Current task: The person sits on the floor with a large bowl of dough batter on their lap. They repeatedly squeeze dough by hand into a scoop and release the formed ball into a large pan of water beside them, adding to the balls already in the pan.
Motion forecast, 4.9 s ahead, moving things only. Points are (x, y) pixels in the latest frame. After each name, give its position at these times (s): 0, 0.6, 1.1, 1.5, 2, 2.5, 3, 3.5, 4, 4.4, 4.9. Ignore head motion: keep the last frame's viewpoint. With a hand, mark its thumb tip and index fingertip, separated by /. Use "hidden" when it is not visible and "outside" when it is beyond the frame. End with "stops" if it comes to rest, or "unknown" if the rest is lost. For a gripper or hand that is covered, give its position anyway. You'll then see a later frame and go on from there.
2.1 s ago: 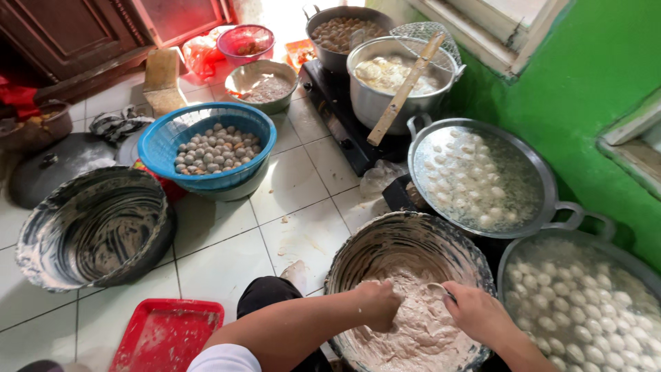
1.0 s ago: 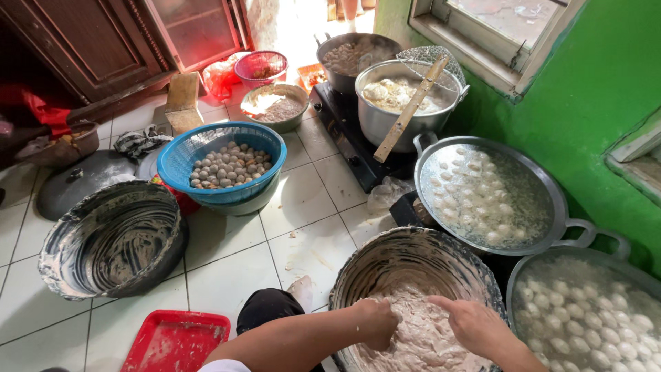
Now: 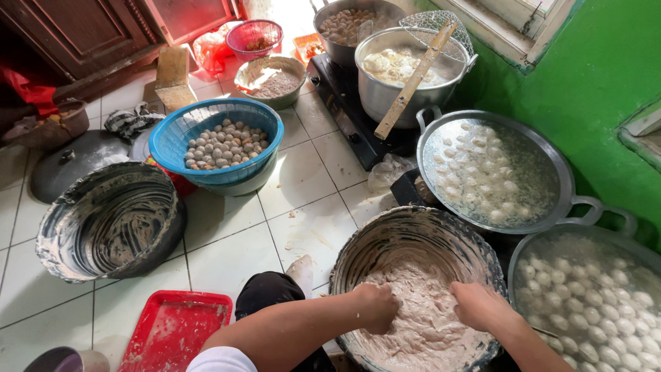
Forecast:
small round scoop with dark handle: (452, 291) (451, 292) (453, 297) (455, 298) (559, 345) outside (496, 343) (545, 357) (485, 361) (563, 369) (492, 368)
left hand: (385, 325)/(388, 306) (389, 332)/(390, 310) (390, 335)/(386, 318) (391, 337)/(386, 318) (359, 319)/(367, 291) (426, 310)/(413, 301) (484, 341)/(468, 331) (464, 342)/(449, 333) (480, 363)/(475, 349) (469, 353)/(460, 345) (464, 352)/(460, 333)
right hand: (460, 307)/(457, 297) (466, 310)/(460, 297) (457, 315)/(460, 300) (463, 304)/(460, 299) (561, 345)/(566, 351) outside (513, 370)/(512, 352) outside/(560, 366) outside/(494, 370) outside outside

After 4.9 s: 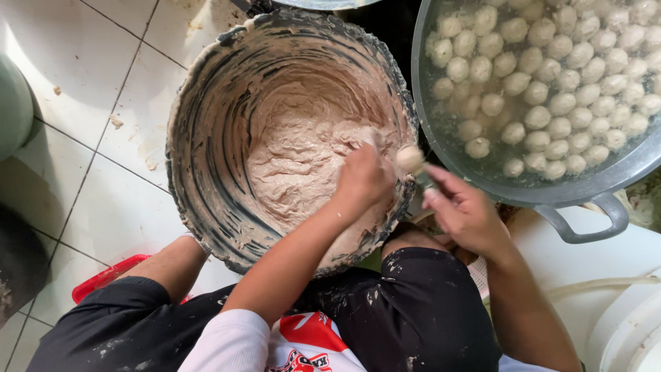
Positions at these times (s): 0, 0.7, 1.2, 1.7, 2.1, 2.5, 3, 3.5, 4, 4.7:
small round scoop with dark handle: (415, 167) (518, 140) (398, 180) (490, 123) (469, 142) (403, 175) (424, 164) (457, 146) (419, 166) (478, 135)
left hand: (386, 160)/(377, 140) (402, 135)/(393, 137) (394, 176)/(389, 166) (311, 139)/(293, 132) (396, 163)/(383, 161) (393, 162)/(383, 155) (404, 165)/(390, 159) (339, 105)/(310, 92) (398, 162)/(386, 154) (392, 157)/(379, 154)
right hand: (432, 194)/(427, 167) (511, 172)/(519, 163) (415, 203)/(409, 185) (497, 150)/(508, 131) (477, 172)/(481, 162) (424, 195)/(417, 176) (441, 188)/(444, 164) (459, 175)/(466, 151) (435, 188)/(436, 164) (476, 166)/(485, 143)

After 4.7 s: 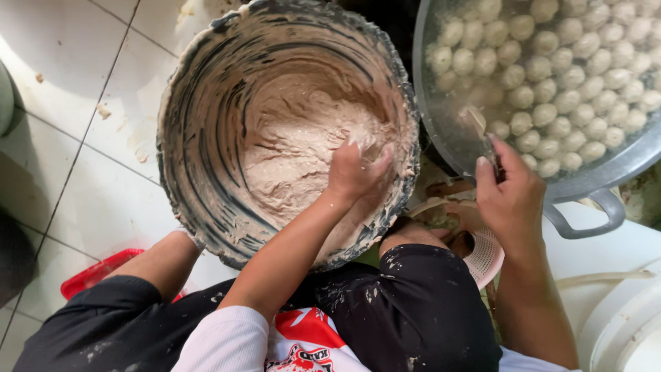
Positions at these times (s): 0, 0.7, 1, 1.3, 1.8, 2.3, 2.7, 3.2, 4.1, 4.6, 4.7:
small round scoop with dark handle: (478, 128) (492, 118) (514, 114) (434, 147) (443, 142) (403, 167) (465, 139) (409, 168) (436, 156) (438, 147) (462, 136)
left hand: (391, 150)/(378, 147) (312, 104)/(314, 89) (353, 92)/(330, 104) (396, 147)/(384, 139) (382, 147)/(365, 148) (402, 163)/(394, 158) (386, 153)/(374, 150) (408, 166)/(400, 159) (398, 149)/(384, 146) (383, 150)/(363, 157) (383, 150)/(367, 145)
right hand: (476, 160)/(485, 136) (494, 153)/(504, 130) (514, 144)/(528, 128) (447, 176)/(443, 161) (450, 175)/(454, 149) (420, 195)/(418, 169) (469, 175)/(481, 144) (421, 196)/(413, 173) (450, 180)/(444, 174) (447, 183)/(448, 153) (470, 171)/(480, 140)

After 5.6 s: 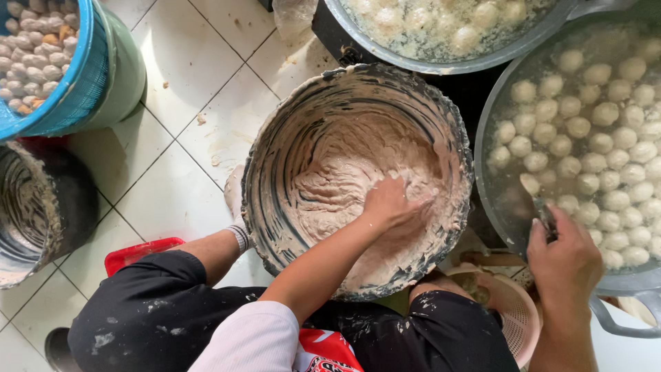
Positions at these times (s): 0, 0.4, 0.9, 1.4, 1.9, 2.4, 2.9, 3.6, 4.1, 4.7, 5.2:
small round scoop with dark handle: (535, 194) (480, 209) (483, 213) (446, 224) (536, 204) (468, 227) (488, 216) (460, 214) (491, 206) (535, 195) (442, 223)
left hand: (432, 195)/(405, 184) (449, 209)/(438, 204) (433, 209)/(414, 199) (445, 227)/(442, 217) (377, 261)/(346, 241) (447, 223)/(435, 213) (430, 213)/(411, 205) (433, 197)/(422, 190) (369, 168)/(346, 168) (454, 202)/(437, 198) (437, 221)/(436, 209)
right hand: (538, 225)/(551, 209) (490, 238)/(495, 221) (488, 244)/(492, 220) (459, 253)/(463, 230) (537, 230)/(553, 215) (485, 254)/(482, 239) (493, 250)/(496, 225) (472, 246)/(466, 226) (542, 204)/(539, 195) (528, 219)/(538, 216) (455, 248)/(450, 227)

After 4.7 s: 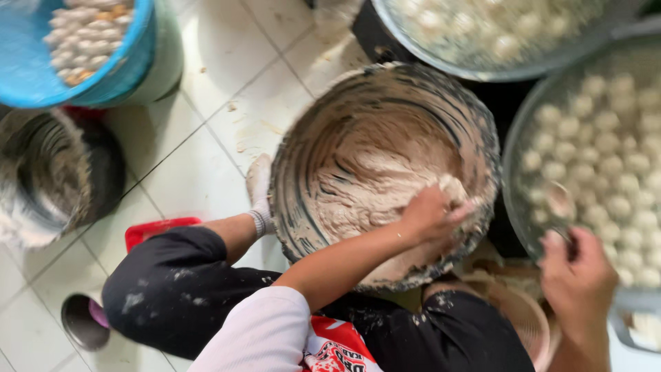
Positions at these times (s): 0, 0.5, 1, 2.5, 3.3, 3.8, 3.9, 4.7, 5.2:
small round scoop with dark handle: (561, 210) (464, 228) (542, 218) (523, 206) (461, 228) (512, 218) (477, 223) (483, 225) (523, 209)
left hand: (476, 209)/(459, 205) (456, 227)/(456, 215) (459, 216)/(447, 207) (401, 159)/(368, 139) (461, 229)/(455, 217) (459, 216)/(445, 207) (461, 221)/(453, 212) (462, 223)/(453, 212) (418, 150)/(389, 126)
right hand: (552, 233)/(562, 231) (475, 255)/(471, 233) (542, 244)/(550, 226) (527, 235)/(538, 212) (475, 256)/(472, 237) (515, 248)/(522, 226) (490, 255)/(494, 232) (492, 257)/(498, 231) (526, 239)/(535, 218)

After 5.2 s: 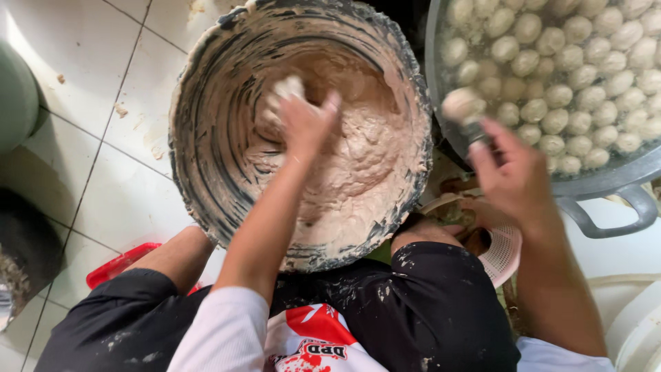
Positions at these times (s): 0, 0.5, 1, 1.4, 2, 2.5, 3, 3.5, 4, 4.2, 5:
small round scoop with dark handle: (466, 116) (486, 117) (418, 157) (480, 118) (462, 112) (415, 158) (516, 104) (426, 156) (491, 117) (463, 139) (520, 99)
left hand: (340, 86)/(298, 68) (411, 131)/(394, 128) (403, 153)/(389, 142) (409, 142)/(395, 137) (398, 144)/(384, 136) (420, 154)/(412, 145) (335, 124)/(305, 112) (414, 155)/(408, 143) (397, 145)/(385, 136) (411, 151)/(399, 149) (295, 142)/(279, 151)
right hand: (476, 148)/(480, 121) (493, 147)/(492, 135) (437, 184)/(431, 159) (488, 146)/(489, 121) (472, 147)/(477, 116) (437, 186)/(432, 160) (521, 138)/(539, 111) (445, 184)/(443, 162) (500, 150)/(509, 124) (479, 167)/(478, 143) (514, 130)/(530, 108)

